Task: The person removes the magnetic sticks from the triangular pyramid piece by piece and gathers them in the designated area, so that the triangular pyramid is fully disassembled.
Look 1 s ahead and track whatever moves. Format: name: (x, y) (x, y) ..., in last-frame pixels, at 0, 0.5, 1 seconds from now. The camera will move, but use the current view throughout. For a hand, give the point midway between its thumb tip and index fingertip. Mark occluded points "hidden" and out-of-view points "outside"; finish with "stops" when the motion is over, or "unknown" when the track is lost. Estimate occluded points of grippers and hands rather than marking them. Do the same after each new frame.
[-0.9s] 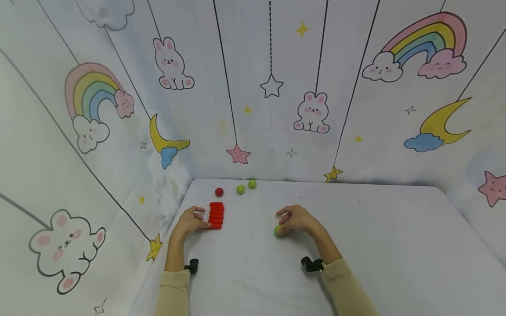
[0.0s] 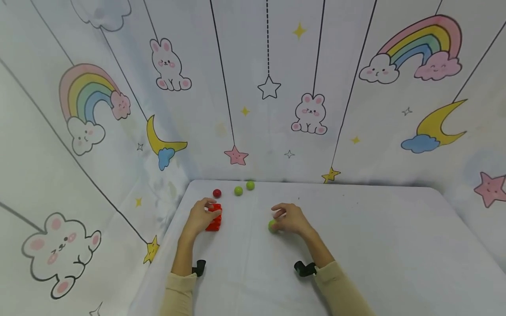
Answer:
green magnetic ball: (273, 226) (268, 203) (265, 193)
right hand: (273, 219) (269, 199) (265, 190)

